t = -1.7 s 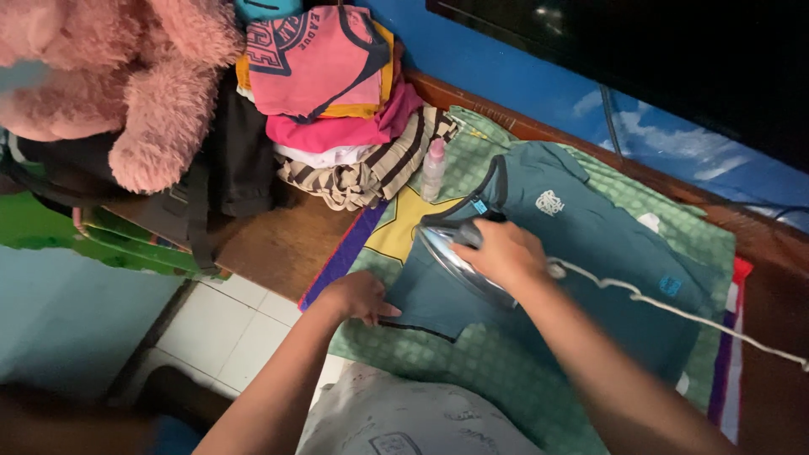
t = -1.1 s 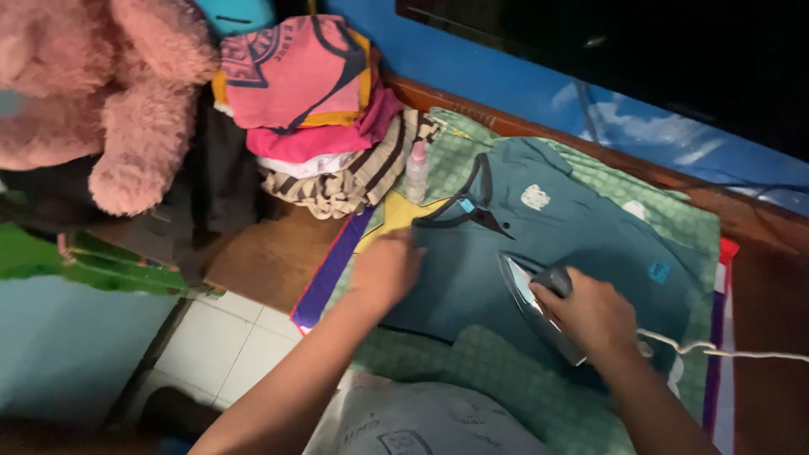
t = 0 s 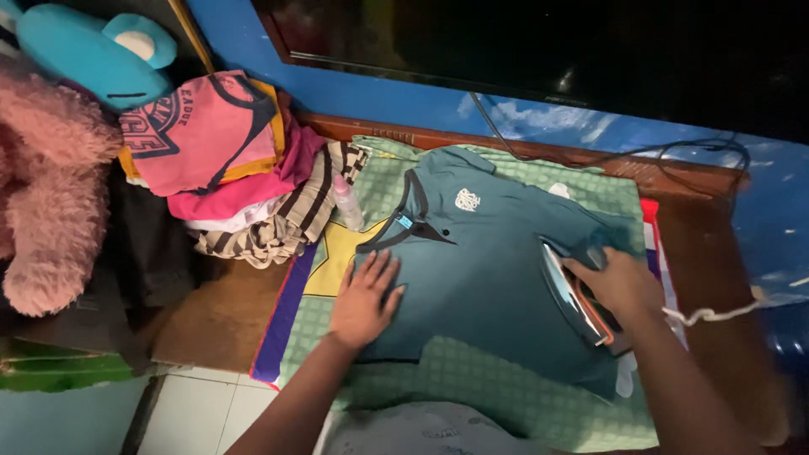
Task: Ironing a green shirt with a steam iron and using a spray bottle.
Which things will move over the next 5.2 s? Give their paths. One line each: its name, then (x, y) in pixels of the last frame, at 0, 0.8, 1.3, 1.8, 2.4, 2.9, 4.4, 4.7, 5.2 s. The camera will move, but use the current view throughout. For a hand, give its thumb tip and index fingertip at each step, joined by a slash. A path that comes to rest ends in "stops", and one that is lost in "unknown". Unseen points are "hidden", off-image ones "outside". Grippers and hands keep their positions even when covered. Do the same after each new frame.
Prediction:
steam iron: (580, 294) (389, 266) (372, 275) (390, 306) (365, 332) (375, 336) (544, 299) (580, 265) (590, 305)
left hand: (399, 290)/(393, 257) (356, 320)/(341, 325) (351, 345)/(338, 351) (348, 349)/(342, 355) (310, 305)/(313, 321) (335, 282)/(337, 294) (480, 289)/(484, 261) stops
right hand: (565, 263)/(606, 262) (385, 267)/(406, 245) (370, 272)/(392, 253) (403, 312)/(406, 281) (377, 338)/(381, 305) (390, 345)/(395, 310) (528, 291)/(554, 294) (561, 242)/(595, 242) (567, 282)/(597, 296)

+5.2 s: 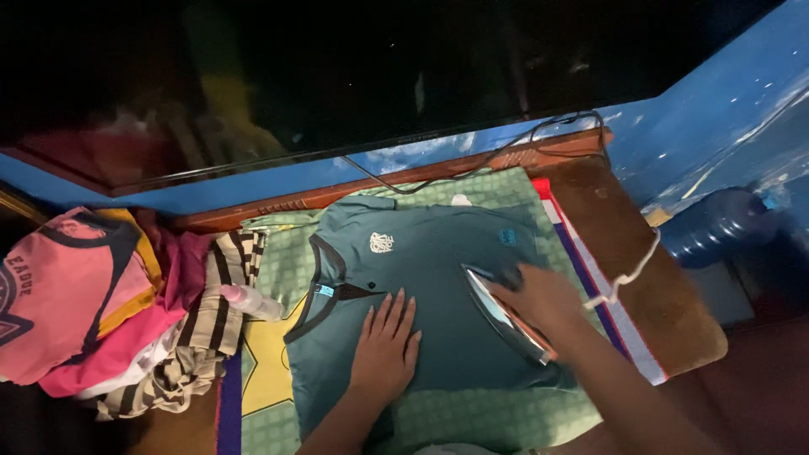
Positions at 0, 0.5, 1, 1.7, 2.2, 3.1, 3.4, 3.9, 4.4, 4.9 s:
steam iron: (508, 311) (552, 295) (583, 235) (579, 254) stops
teal green shirt: (432, 301) (432, 301) (406, 308) (413, 317) (459, 277) (443, 289) (443, 367) (448, 371) (453, 358) (454, 333)
left hand: (416, 335)/(410, 300) (451, 395)/(459, 336) (419, 360)/(427, 346) (443, 375)/(448, 340) (333, 294)/(335, 262) (329, 338)/(360, 293) outside/(347, 430) (376, 280)/(343, 270) (329, 257)/(323, 243) (259, 249)/(264, 240)
right hand: (488, 291)/(519, 292) (550, 273)/(548, 276) (567, 275)/(558, 250) (454, 408)/(445, 331) (553, 238)/(533, 203) (564, 318)/(542, 283) (545, 428)/(539, 420) (505, 314)/(529, 292) (578, 311)/(573, 296) (615, 271)/(602, 252)

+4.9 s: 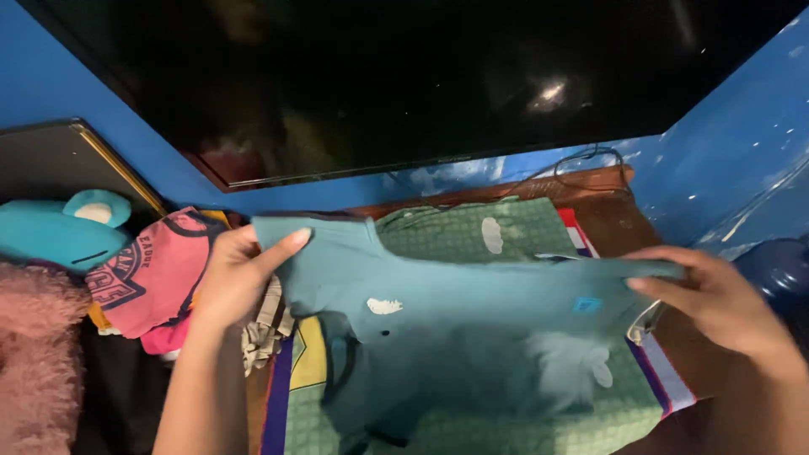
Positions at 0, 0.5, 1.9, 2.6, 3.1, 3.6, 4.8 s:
steam iron: (602, 273) (602, 273) (602, 273) (527, 314) (473, 313) (486, 316) (430, 364)
teal green shirt: (461, 329) (383, 397) (441, 371) stops
left hand: (300, 242)/(305, 235) (208, 283)/(199, 268) (436, 390)/(433, 342) (370, 321)/(343, 299) (342, 303)/(334, 305) (341, 303)/(332, 306) (340, 307)/(327, 312)
right hand: (637, 291)/(626, 271) (731, 356)/(741, 355) (591, 315)/(589, 299) (513, 297)/(545, 283) (451, 308)/(476, 295) (465, 307)/(483, 297) (417, 368)/(434, 347)

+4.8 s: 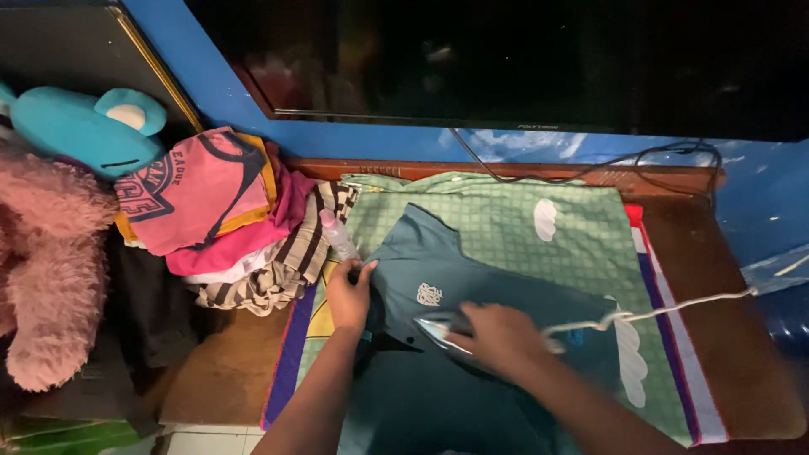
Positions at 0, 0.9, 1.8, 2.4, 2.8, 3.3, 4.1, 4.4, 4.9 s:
steam iron: (461, 337) (497, 296) (429, 250) (436, 252) (408, 258) (427, 260) (517, 324) (516, 297) (534, 350)
left hand: (374, 264)/(359, 266) (368, 265)/(362, 269) (363, 270)/(360, 275) (359, 279)/(364, 285) (379, 307)/(374, 311) (379, 307)/(376, 308) (426, 265)/(403, 234) (433, 240)/(398, 210) (418, 227)/(400, 212)
right hand: (448, 340)/(467, 322) (481, 282)/(504, 277) (418, 246)/(432, 217) (430, 258)/(428, 228) (404, 269)/(403, 237) (414, 261)/(422, 230) (503, 318)/(527, 313) (498, 288)/(521, 282) (522, 353)/(543, 341)

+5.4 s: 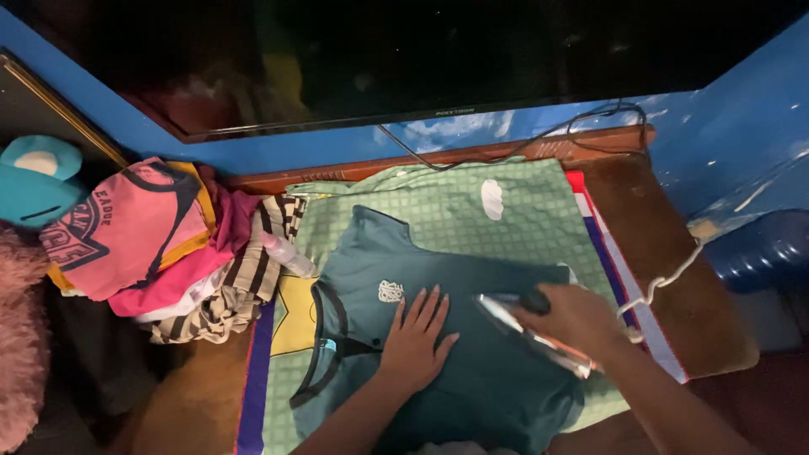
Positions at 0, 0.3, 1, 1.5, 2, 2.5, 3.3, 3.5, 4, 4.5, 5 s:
steam iron: (531, 329) (512, 312) (390, 324) (505, 311) (386, 271) (477, 306) (548, 305) (548, 300) (564, 259) (565, 233) (610, 253)
teal green shirt: (455, 344) (455, 344) (455, 344) (455, 344) (455, 344) (455, 344) (455, 344) (455, 344) (455, 344) (457, 336) (474, 278)
left hand: (454, 336)/(445, 298) (440, 343)/(421, 297) (335, 325)/(329, 309) (399, 300)/(388, 272) (393, 332)/(324, 277) (384, 338)/(323, 282) (461, 295)/(445, 264) (468, 309)/(450, 271) (470, 291)/(454, 247) (460, 285)/(467, 263) (424, 300)/(409, 282)
right hand: (513, 316)/(539, 300) (491, 299)/(520, 299) (384, 330)/(407, 311) (484, 296)/(516, 303) (378, 266)/(398, 246) (454, 296)/(480, 279) (526, 288)/(559, 291) (529, 276)/(558, 274) (573, 263)/(563, 248) (542, 260)/(541, 252) (515, 243)/(506, 236)

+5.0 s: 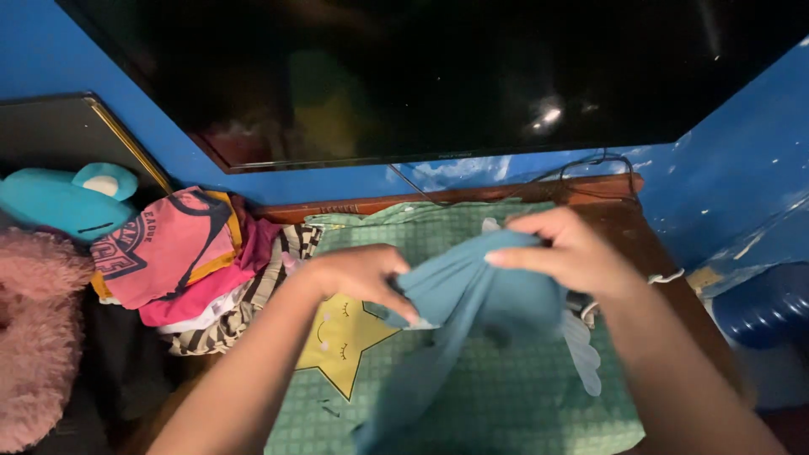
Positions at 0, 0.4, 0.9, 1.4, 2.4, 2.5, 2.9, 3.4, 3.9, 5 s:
teal green shirt: (468, 303) (437, 239) (449, 201) (434, 254) (436, 306) stops
left hand: (414, 315)/(404, 301) (333, 203)/(333, 185) (316, 143)/(306, 109) (330, 328)/(344, 304) (343, 323)/(327, 341) (339, 317)/(329, 335) (322, 320)/(317, 341) (335, 351)/(331, 354) (328, 387)/(316, 385) (317, 325)/(314, 338)
right hand: (493, 265)/(489, 260) (555, 224)/(579, 214) (582, 136)/(575, 125) (551, 313)/(544, 296) (461, 372)/(467, 361) (454, 380)/(463, 367) (494, 357)/(498, 357) (565, 353)/(590, 371) (548, 375)/(570, 375) (306, 275)/(310, 251)

